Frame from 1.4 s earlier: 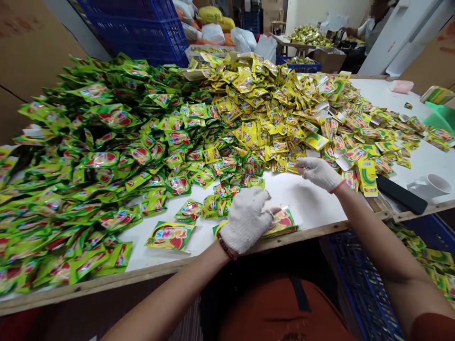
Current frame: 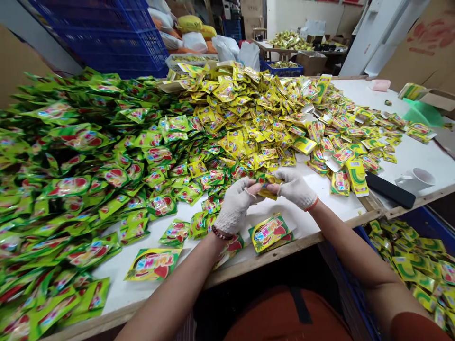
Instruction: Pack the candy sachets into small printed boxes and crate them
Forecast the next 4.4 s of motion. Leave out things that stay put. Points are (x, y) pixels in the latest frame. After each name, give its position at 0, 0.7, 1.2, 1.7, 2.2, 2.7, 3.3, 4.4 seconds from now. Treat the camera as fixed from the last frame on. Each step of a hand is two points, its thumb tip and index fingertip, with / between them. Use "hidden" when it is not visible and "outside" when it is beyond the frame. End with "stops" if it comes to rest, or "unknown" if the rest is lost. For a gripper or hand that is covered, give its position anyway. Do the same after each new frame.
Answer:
small printed candy box: (304, 145) (308, 147) (257, 173) (250, 192) (256, 195) (262, 200) stops
bunch of small candy sachets: (267, 188) (303, 156) (284, 188) (279, 183) (277, 193) (282, 198) stops
left hand: (265, 186)/(258, 187) (263, 184)/(260, 184) (267, 184)/(266, 175) (265, 198)/(251, 180) (266, 202)/(253, 181) (264, 201)/(261, 188) stops
right hand: (261, 188)/(271, 188) (305, 148)/(308, 146) (284, 180)/(278, 180) (277, 178)/(279, 174) (272, 187)/(278, 192) (276, 195)/(285, 200) (275, 197)/(283, 201) (277, 198)/(284, 195)

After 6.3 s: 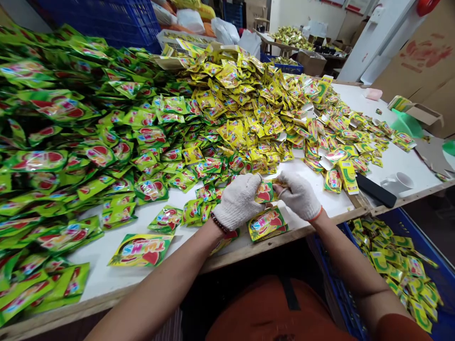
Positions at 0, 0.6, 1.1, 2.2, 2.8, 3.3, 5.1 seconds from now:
small printed candy box: (262, 192) (264, 193) (264, 192) (273, 187) (307, 210) stops
small printed candy box: (349, 177) (349, 177) (349, 177) (349, 177) (349, 177) (349, 177) (276, 179)
left hand: (270, 202)/(261, 184) (263, 199)/(261, 182) (264, 199)/(260, 182) (277, 191)/(272, 180) (236, 161)/(240, 158) (238, 164)/(237, 160) (279, 194)/(269, 180)
right hand: (275, 185)/(275, 188) (272, 194)/(271, 193) (267, 194)/(268, 194) (279, 187)/(278, 193) (312, 186)/(311, 185) (263, 168)/(266, 168) (290, 196)/(285, 199)

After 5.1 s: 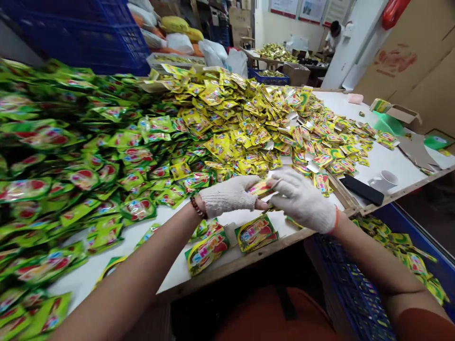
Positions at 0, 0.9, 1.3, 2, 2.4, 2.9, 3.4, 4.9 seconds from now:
small printed candy box: (262, 188) (249, 200) (250, 201) (253, 200) (253, 203) (296, 208) (294, 216) (294, 216)
left hand: (265, 202)/(256, 189) (252, 209)/(246, 190) (247, 211)/(250, 189) (249, 209)/(249, 190) (252, 208)/(250, 189) (303, 218)/(293, 189) (231, 180)/(233, 178) (265, 184)/(260, 185)
right hand: (275, 203)/(272, 206) (267, 191)/(263, 188) (264, 196)/(262, 196) (264, 198)/(265, 198) (264, 214)/(253, 209) (300, 171)/(300, 171) (261, 173)/(260, 164) (322, 188)/(323, 184)

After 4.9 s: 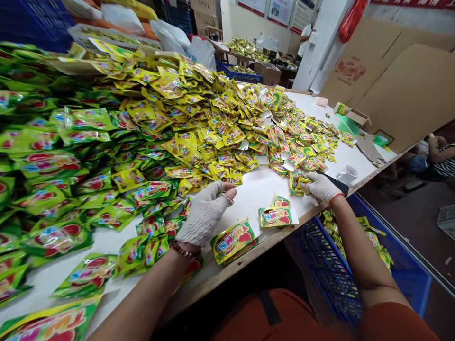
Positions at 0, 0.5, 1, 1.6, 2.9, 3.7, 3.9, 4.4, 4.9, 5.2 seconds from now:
small printed candy box: (299, 183) (284, 167) (298, 165) (237, 199) (210, 222) (173, 269) stops
bunch of small candy sachets: hidden hidden (300, 171) (254, 192) hidden hidden hidden hidden hidden hidden
bunch of small candy sachets: hidden hidden hidden hidden hidden (235, 180) (239, 185) (202, 199) (209, 193) hidden
left hand: (240, 189)/(235, 189) (247, 194)/(247, 187) (276, 187)/(273, 176) (234, 208)/(234, 188) (210, 229)/(214, 206) (212, 211)/(212, 203) (208, 206)/(206, 204) (194, 184)/(187, 194) (210, 196)/(204, 194) (232, 198)/(228, 195)
right hand: (298, 186)/(299, 182) (280, 164)/(282, 161) (291, 161)/(294, 155) (248, 194)/(243, 192) (216, 235)/(213, 235) (236, 185)/(237, 175) (239, 188)/(243, 179) (202, 187)/(216, 189) (214, 198)/(207, 194) (286, 169)/(284, 165)

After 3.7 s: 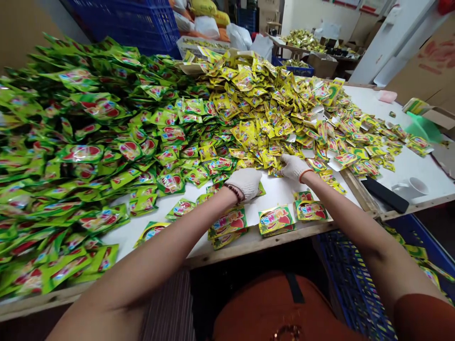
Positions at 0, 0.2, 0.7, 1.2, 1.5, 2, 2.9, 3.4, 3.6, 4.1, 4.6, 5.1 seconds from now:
small printed candy box: hidden hidden hidden hidden (333, 166) (296, 172) (281, 180) (272, 182) (269, 181) (270, 178) (274, 195) (269, 194)
bunch of small candy sachets: (278, 169) (281, 174) (257, 177) (263, 173) hidden hidden (302, 176) (287, 176) (282, 174) hidden hidden hidden
left hand: (258, 190)/(258, 184) (256, 185)/(255, 183) (255, 163)/(247, 170) (265, 175)/(259, 173) (282, 181)/(276, 179) (287, 179)/(288, 179) (279, 190)/(278, 172) (267, 195)/(271, 176) (264, 190)/(267, 173) (267, 188)/(270, 169) (279, 199)/(277, 187) (225, 162)/(222, 162)
right hand: (278, 173)/(280, 165) (281, 177)/(286, 170) (260, 167)/(268, 172) (266, 178)/(260, 174) (332, 167)/(329, 163) (299, 171)/(298, 171) (297, 172)/(292, 170) (285, 174)/(286, 177) (283, 179)/(277, 178) (282, 180)/(277, 179) (290, 168)/(292, 174) (284, 169)/(281, 165)

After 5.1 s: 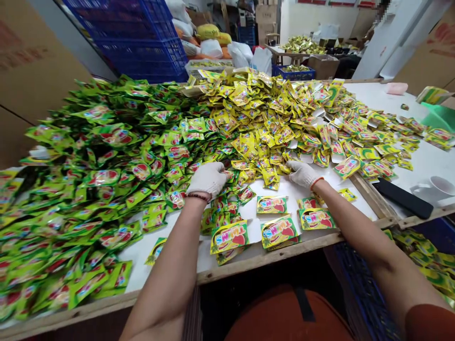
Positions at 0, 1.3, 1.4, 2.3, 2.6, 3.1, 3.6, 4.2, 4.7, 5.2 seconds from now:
small printed candy box: hidden hidden hidden (295, 191) (267, 176) (261, 189) (262, 181) (265, 183) (264, 182) (267, 185)
bunch of small candy sachets: (286, 169) (270, 177) (269, 182) (281, 168) (285, 163) (279, 184) (284, 170) (280, 173) (278, 172) hidden
left hand: (228, 174)/(225, 173) (275, 191)/(273, 186) (278, 192)/(272, 184) (289, 187)/(290, 178) (266, 174)/(260, 170) (258, 196)/(262, 175) (262, 189)/(257, 173) (261, 191)/(261, 179) (264, 189)/(259, 176) (261, 194)/(263, 178)
right hand: (287, 176)/(285, 172) (270, 184)/(268, 176) (270, 189)/(265, 186) (306, 189)/(299, 190) (281, 167)/(277, 163) (273, 182)/(279, 179) (281, 164)/(282, 162) (276, 171)/(277, 172) (272, 176)/(270, 175) (274, 186)/(280, 189)

